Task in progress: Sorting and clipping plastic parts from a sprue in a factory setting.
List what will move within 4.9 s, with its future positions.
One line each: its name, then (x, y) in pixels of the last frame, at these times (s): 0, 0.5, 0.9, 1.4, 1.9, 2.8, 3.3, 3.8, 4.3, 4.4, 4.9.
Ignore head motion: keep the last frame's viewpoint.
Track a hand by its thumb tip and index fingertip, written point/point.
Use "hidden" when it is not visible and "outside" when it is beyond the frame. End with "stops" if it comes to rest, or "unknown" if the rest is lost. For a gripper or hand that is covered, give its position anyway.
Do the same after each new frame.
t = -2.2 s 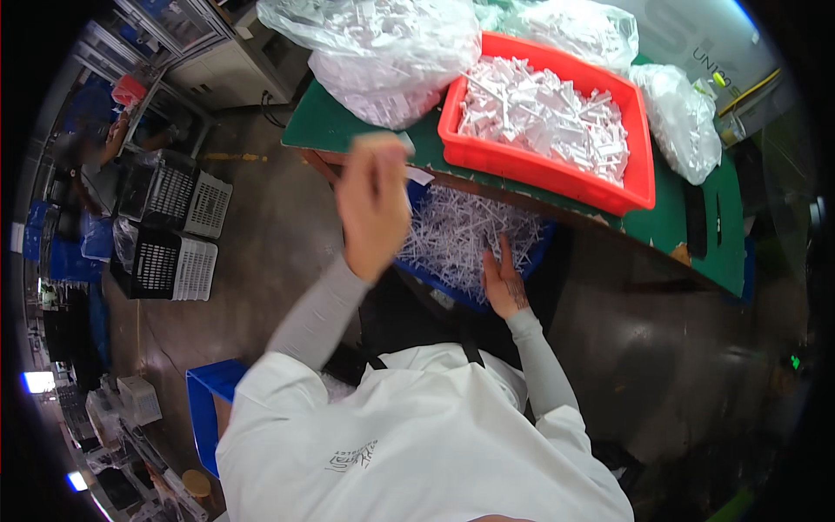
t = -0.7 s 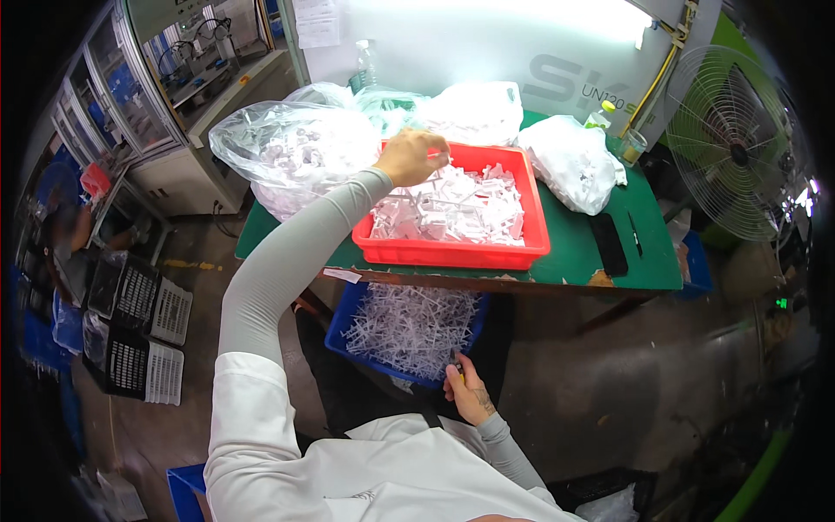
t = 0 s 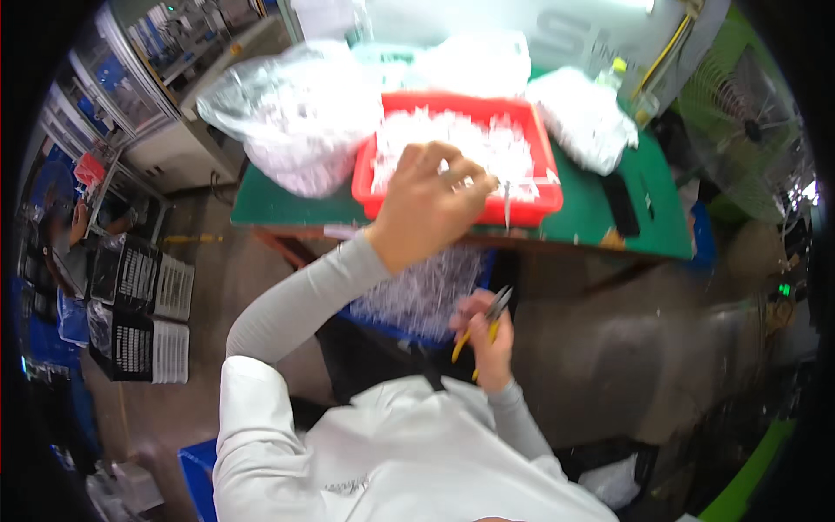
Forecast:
yellow-handled cutting pliers: (491, 320) (480, 308) (423, 336) (415, 342) (414, 341) (418, 332) (420, 333) (419, 311) (449, 316) (455, 322) (486, 322)
white plastic sprue: (511, 184) (458, 314) (388, 283) (392, 287) (393, 287) (410, 302) (417, 305) (417, 282) hidden hidden hidden
small white plastic part: hidden (431, 344) (394, 333) (396, 338) (397, 337) (400, 359) (404, 361) (403, 344) hidden hidden hidden
left hand: (470, 191)/(488, 182) (429, 350)/(434, 327) (393, 325)/(389, 314) (394, 329)/(393, 321) (393, 323)/(394, 320) (389, 318)/(400, 327) (395, 320)/(407, 329) (392, 305)/(402, 315) (247, 76)/(253, 76) (261, 53)/(259, 59) (288, 33)/(273, 37)
right hand: (476, 318)/(477, 294) (460, 318)/(459, 306) (430, 339)/(421, 335) (420, 348)/(416, 345) (419, 346)/(417, 345) (423, 336)/(422, 315) (425, 336)/(420, 329) (422, 317)/(423, 311) (437, 317)/(451, 300) (442, 323)/(456, 307) (476, 325)/(485, 312)

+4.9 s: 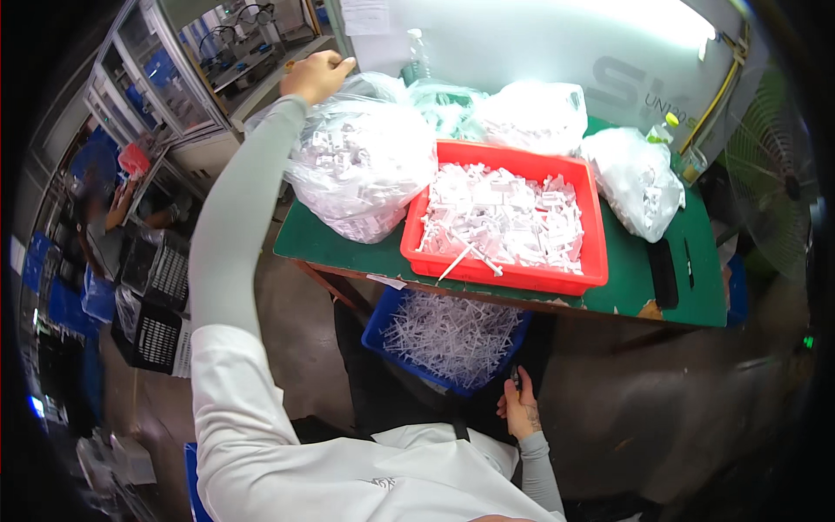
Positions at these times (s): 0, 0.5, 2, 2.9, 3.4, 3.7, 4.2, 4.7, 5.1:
yellow-handled cutting pliers: (515, 378) (484, 374) (470, 383) (438, 372) (483, 378) (477, 378) (482, 385) (508, 387) (496, 382)
white plastic sprue: hidden hidden (478, 320) (415, 309) (469, 341) (466, 340) (455, 333) (482, 334) (470, 338)
small white plastic part: hidden hidden (459, 378) (424, 367) (450, 403) (445, 400) (445, 395) (468, 399) (454, 393)
left hand: (347, 62)/(331, 63) (497, 198)/(492, 171) (459, 375)/(459, 359) (428, 332)/(429, 334) (465, 360)/(471, 361) (464, 362)/(469, 363) (471, 363)/(472, 366) (500, 369)/(498, 374) (483, 366)/(483, 366)
right hand: (505, 381)/(517, 368) (474, 381)/(484, 363) (472, 394)/(468, 382) (444, 389)/(446, 376) (480, 393)/(495, 362) (479, 391)/(481, 374) (485, 398)/(487, 384) (511, 400)/(503, 389) (494, 396)/(498, 383)

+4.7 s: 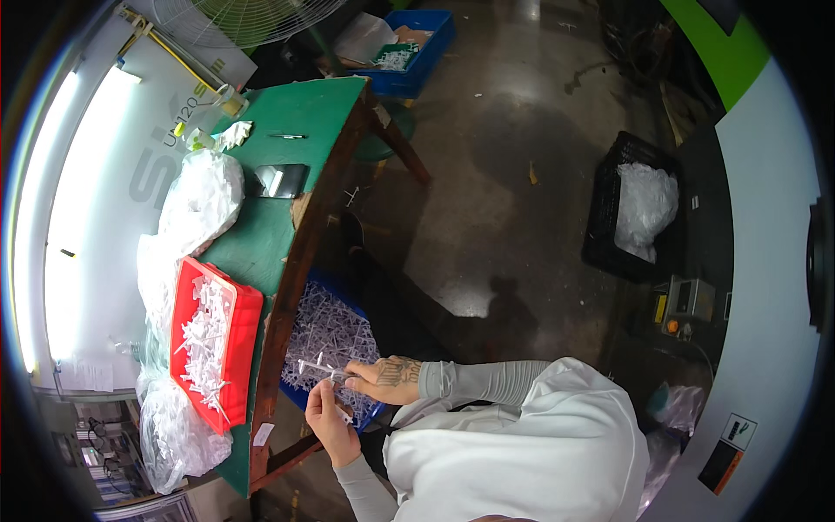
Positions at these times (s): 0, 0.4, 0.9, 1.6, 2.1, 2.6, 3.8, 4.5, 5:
yellow-handled cutting pliers: (343, 377) (342, 383) (347, 393) (335, 398) (338, 388) (378, 351) (361, 390) (303, 348) (353, 347)
white plastic sprue: (322, 368) (329, 375) (343, 370) (347, 363) (317, 384) hidden hidden hidden hidden
white plastic sprue: hidden hidden hidden hidden hidden hidden (181, 330) (262, 357) (317, 371)
small white plastic part: (346, 415) (346, 420) (359, 421) (349, 427) (225, 467) hidden hidden hidden hidden
left hand: (323, 383)/(332, 382) (324, 391)/(330, 387) (331, 397)/(338, 389) (318, 406)/(326, 398) (190, 461)/(193, 454) (131, 413)/(132, 411) (176, 332)/(175, 325) (265, 375)/(261, 369) (286, 406)/(294, 400)
right hand: (349, 383)/(353, 376) (349, 392)/(350, 376) (353, 396)/(353, 385) (338, 403)/(341, 394) (335, 398)/(331, 377) (372, 364)/(374, 341) (350, 401)/(352, 383) (286, 365)/(280, 344) (347, 366)/(343, 361)

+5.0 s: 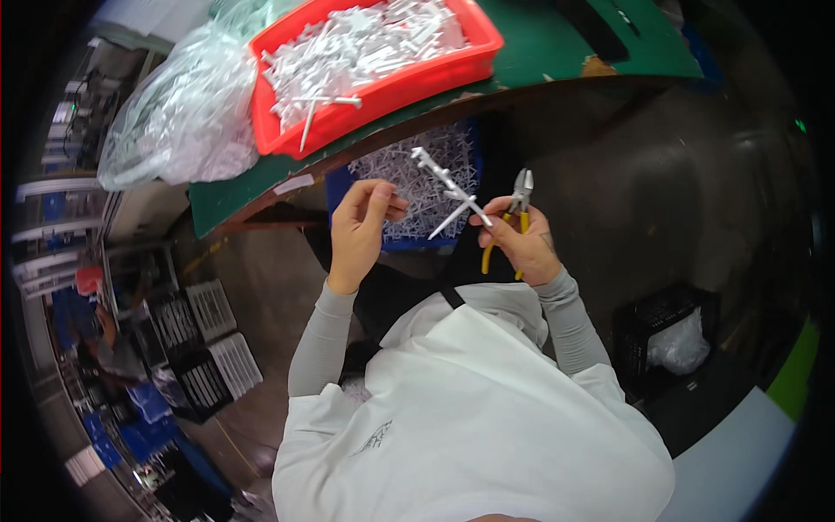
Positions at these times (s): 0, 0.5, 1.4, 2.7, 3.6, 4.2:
yellow-handled cutting pliers: (517, 209) (520, 216) (479, 198) (519, 243) (557, 186) (289, 41)
white plastic sprue: (451, 187) (470, 193) (470, 201) (460, 248) (426, 164) outside
left hand: (382, 187)/(391, 187) (301, 268)/(307, 264) (368, 286)/(373, 290) (435, 215)/(454, 228) (410, 227)/(418, 209) (236, 44)/(226, 20)
right hand: (491, 217)/(487, 206) (499, 214)/(496, 209) (474, 198)/(476, 195) (502, 252)/(488, 245) (526, 197)/(519, 160) (295, 49)/(300, 55)

